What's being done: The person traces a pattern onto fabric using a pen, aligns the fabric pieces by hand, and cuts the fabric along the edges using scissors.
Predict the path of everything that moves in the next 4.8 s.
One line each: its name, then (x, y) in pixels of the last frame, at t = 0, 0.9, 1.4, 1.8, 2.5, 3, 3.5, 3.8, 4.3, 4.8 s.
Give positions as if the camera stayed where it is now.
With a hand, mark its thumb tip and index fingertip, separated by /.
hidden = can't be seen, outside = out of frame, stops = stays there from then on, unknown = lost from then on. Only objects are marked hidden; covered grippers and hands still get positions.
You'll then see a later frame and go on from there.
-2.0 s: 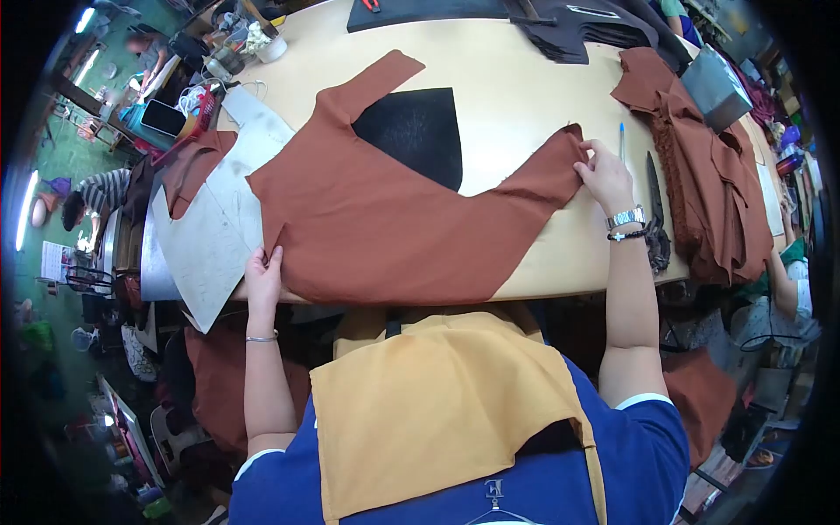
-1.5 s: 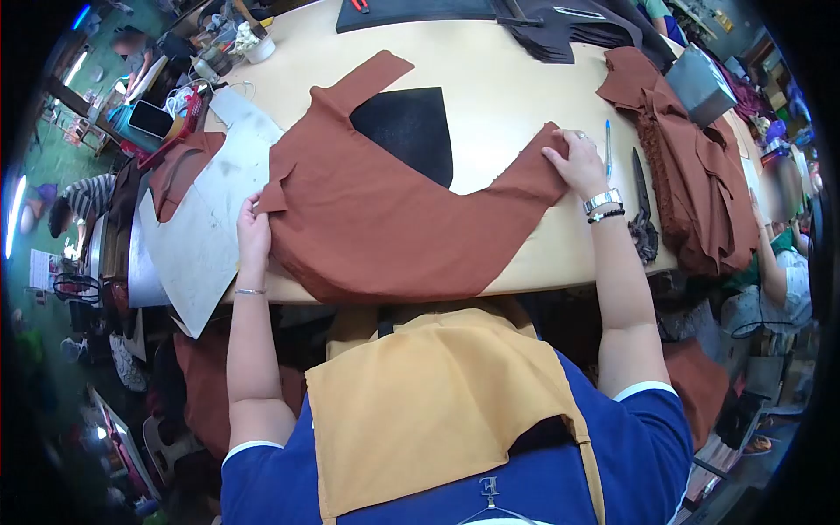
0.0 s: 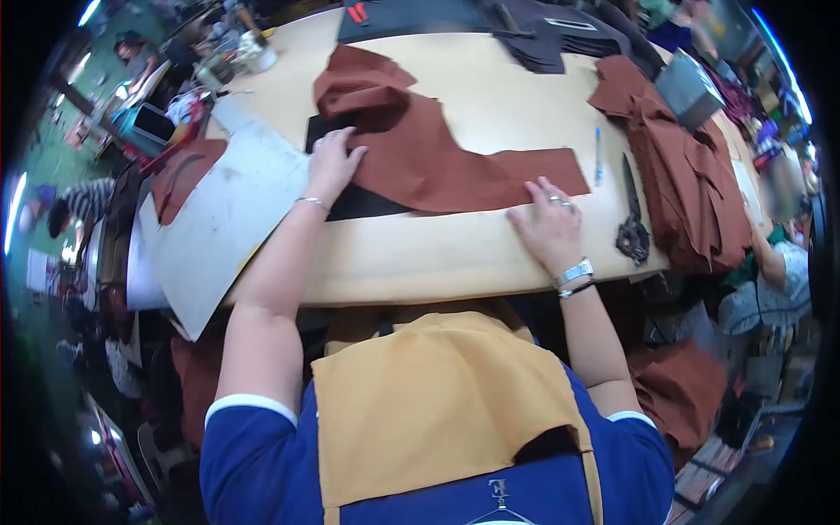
rust-brown U-shaped fabric piece: (407, 151) (385, 161) (316, 219) (318, 185) (404, 123) (400, 122) (403, 115) (398, 127) (432, 169) (442, 172)
left hand: (362, 149)/(348, 128) (306, 184)/(304, 162) (255, 282)/(248, 271) (256, 245)/(242, 225) (337, 122)/(331, 104) (479, 175)/(482, 152) (404, 171)/(411, 145) (336, 203)/(307, 167) (395, 306)/(391, 271) (373, 286)/(385, 276)
right hand: (513, 212)/(534, 183) (476, 209)/(486, 190) (418, 107)/(423, 96) (424, 80)/(421, 76) (614, 247)/(622, 238) (630, 237)/(642, 234) (522, 189)/(521, 160) (515, 175)/(520, 165) (562, 224)/(568, 219) (568, 240)/(578, 233)

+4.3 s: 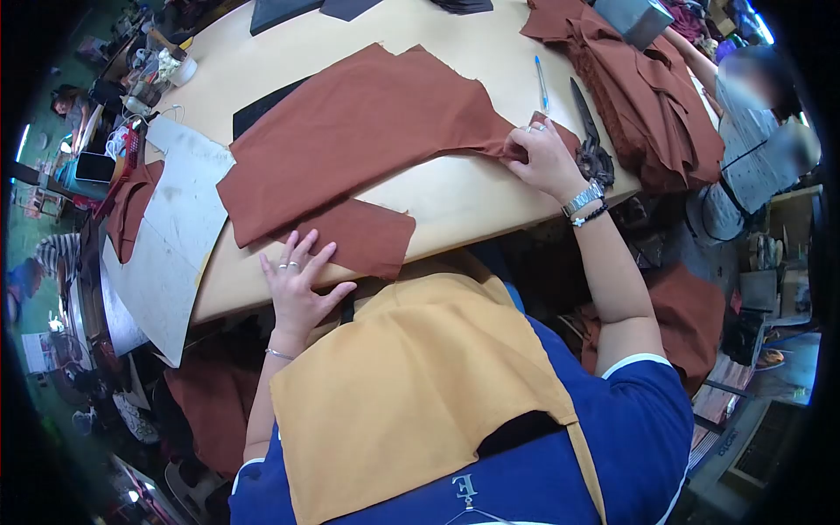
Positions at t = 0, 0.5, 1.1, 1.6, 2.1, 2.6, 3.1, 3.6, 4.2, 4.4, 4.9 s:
rust-brown U-shaped fabric piece: (354, 131) (363, 131) (350, 180) (417, 154) (415, 157) (347, 197) (325, 188) (322, 188) (314, 186) stops
left hand: (349, 282)/(336, 247) (322, 267)/(329, 254) (90, 112)/(86, 113) (266, 133)/(259, 131) (297, 165)/(293, 160) (309, 135)/(299, 117) (437, 219)/(426, 173) unknown
right hand: (510, 159)/(515, 152) (519, 174)/(529, 165) (566, 123)/(575, 112) (493, 166)/(494, 133) (479, 184)/(488, 147) (419, 179)/(414, 163) (449, 151)/(449, 147) (434, 153)/(435, 149) (422, 154)/(424, 149) (421, 148)/(424, 146) (453, 127)/(458, 123)

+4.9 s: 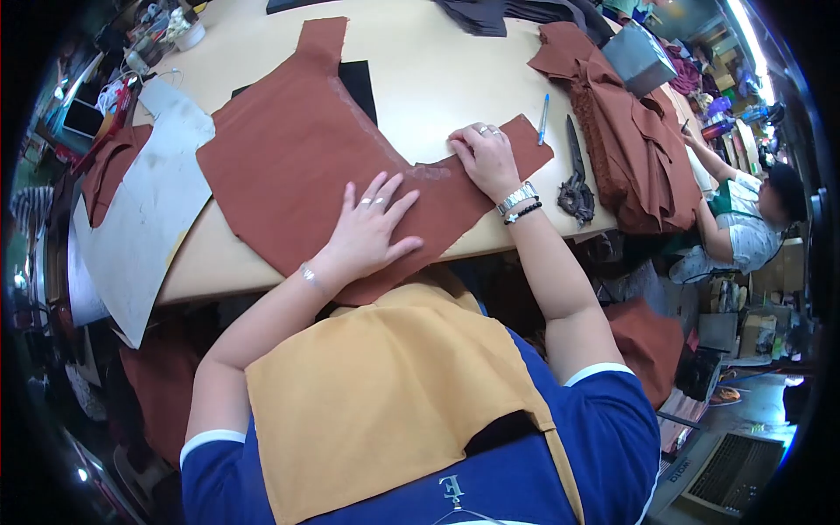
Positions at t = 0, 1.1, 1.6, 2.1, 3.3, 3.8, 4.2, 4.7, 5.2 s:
rust-brown U-shaped fabric piece: (308, 177) (294, 190) (274, 202) (296, 214) (299, 214) (299, 214) (302, 213) (298, 213) (296, 204)
left hand: (413, 245)/(409, 194) (240, 122)/(216, 106) (187, 177)/(180, 167) (260, 102)/(259, 87) (261, 101)/(264, 85) unknown
right hand: (454, 144)/(459, 141) (293, 132)/(315, 93) (294, 162)/(296, 124) (276, 87)/(266, 84) (286, 88)/(277, 88) (280, 94)/(269, 95) (280, 96)/(271, 96) (293, 90)/(279, 90) (401, 162)/(405, 136)

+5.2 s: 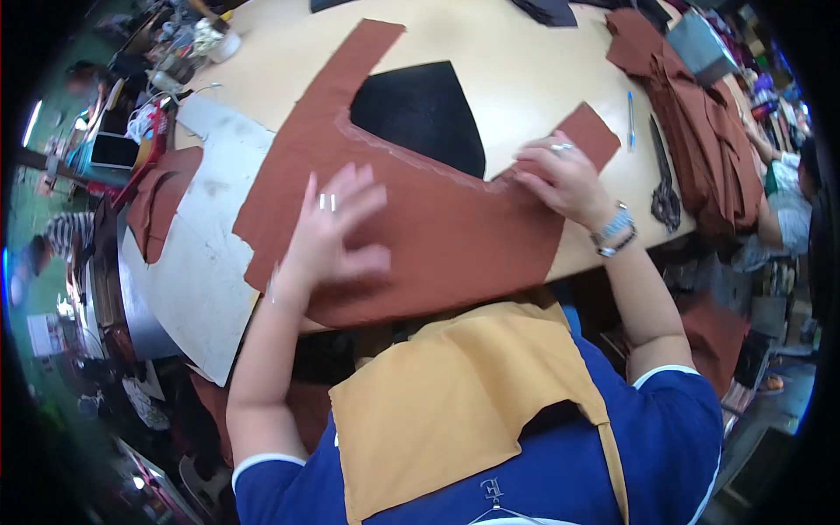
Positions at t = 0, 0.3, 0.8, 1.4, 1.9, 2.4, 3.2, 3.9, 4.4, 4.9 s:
rust-brown U-shaped fabric piece: (400, 230) (395, 232) (410, 303) (407, 111) (415, 137) (417, 129) (388, 119) (396, 115) (389, 110) (408, 131)
left hand: (378, 253)/(377, 194) (363, 323)/(377, 299) (284, 372)/(271, 367) (271, 70)/(268, 66) (302, 196)/(286, 178) (329, 199)/(319, 179) (267, 137)/(243, 122) (373, 260)/(341, 224) (406, 329)/(391, 275) (300, 270)/(295, 251)
right hand: (522, 185)/(523, 156) (563, 282)/(578, 198) (549, 280)/(558, 256) (620, 86)/(618, 71) (564, 181)/(571, 156) (567, 180)/(579, 159) (582, 178)/(600, 151) (659, 204)/(666, 190) (610, 177)/(620, 158) (617, 153)/(620, 146)

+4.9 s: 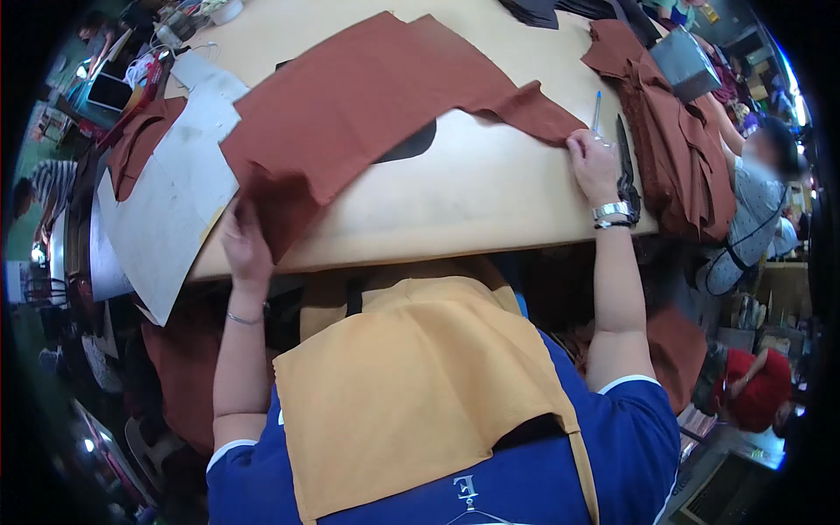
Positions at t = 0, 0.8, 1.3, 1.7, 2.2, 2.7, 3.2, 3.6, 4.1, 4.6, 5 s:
rust-brown U-shaped fabric piece: (367, 94) (363, 91) (359, 89) (364, 94) (364, 96) (369, 90) (364, 107) (384, 95) (386, 100) (349, 64) (325, 82)
left hand: (247, 205)/(246, 189) (242, 117)/(241, 125) (242, 119)/(240, 127) (242, 119)/(240, 128) (243, 118)/(239, 128) (241, 118)/(238, 125) (294, 223)/(324, 207) (329, 115)/(309, 83) (304, 81)/(287, 72) (261, 25)/(251, 25) (291, 145)/(279, 114)
right hand: (574, 138)/(578, 134) (583, 106)/(586, 103) (622, 466)/(545, 460) (627, 507)/outside (598, 515)/outside (533, 520)/outside (509, 106)/(486, 80) (537, 139)/(539, 123) (559, 141)/(565, 126) (519, 65)/(522, 56) (608, 163)/(615, 152)

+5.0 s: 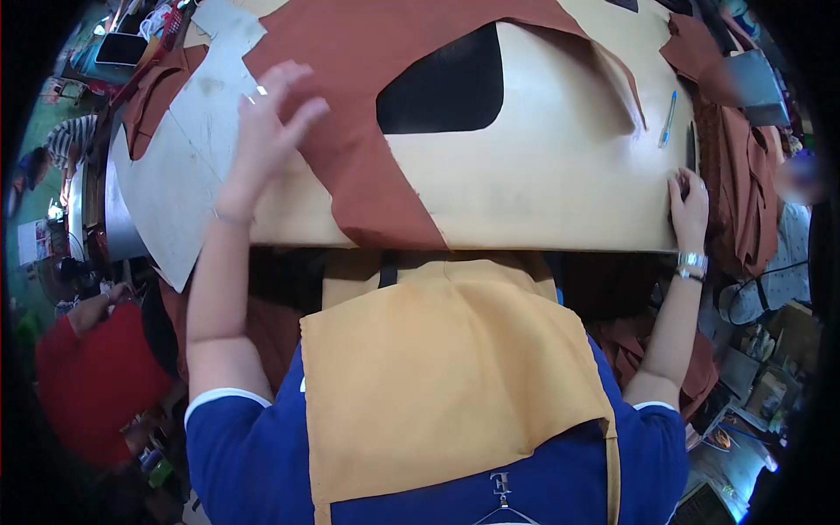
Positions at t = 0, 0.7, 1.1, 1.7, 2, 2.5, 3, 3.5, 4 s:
rust-brown U-shaped fabric piece: (367, 33) (334, 81) (335, 87) (334, 96) (333, 96) (386, 29) (413, 4) (424, 8) (422, 9)
large black scissors: (690, 168) (690, 218) (582, 305) (534, 326) (531, 323) (587, 279) (586, 276) (593, 276) (587, 279)
left hand: (323, 106)/(309, 68) (382, 241)/(416, 222) (421, 233)/(457, 212) (424, 246)/(456, 229) (422, 247)/(455, 233) (519, 164)/(547, 126) (549, 164)/(567, 140) (552, 170)/(571, 150) (552, 170)/(568, 151)
right hand: (673, 173)/(682, 163) (683, 214)/(685, 223) (595, 339)/(594, 327) (565, 342)/(560, 332) (559, 341)/(559, 331) (606, 294)/(580, 295) (583, 290)/(557, 299) (581, 285)/(565, 294) (570, 296)/(559, 304)

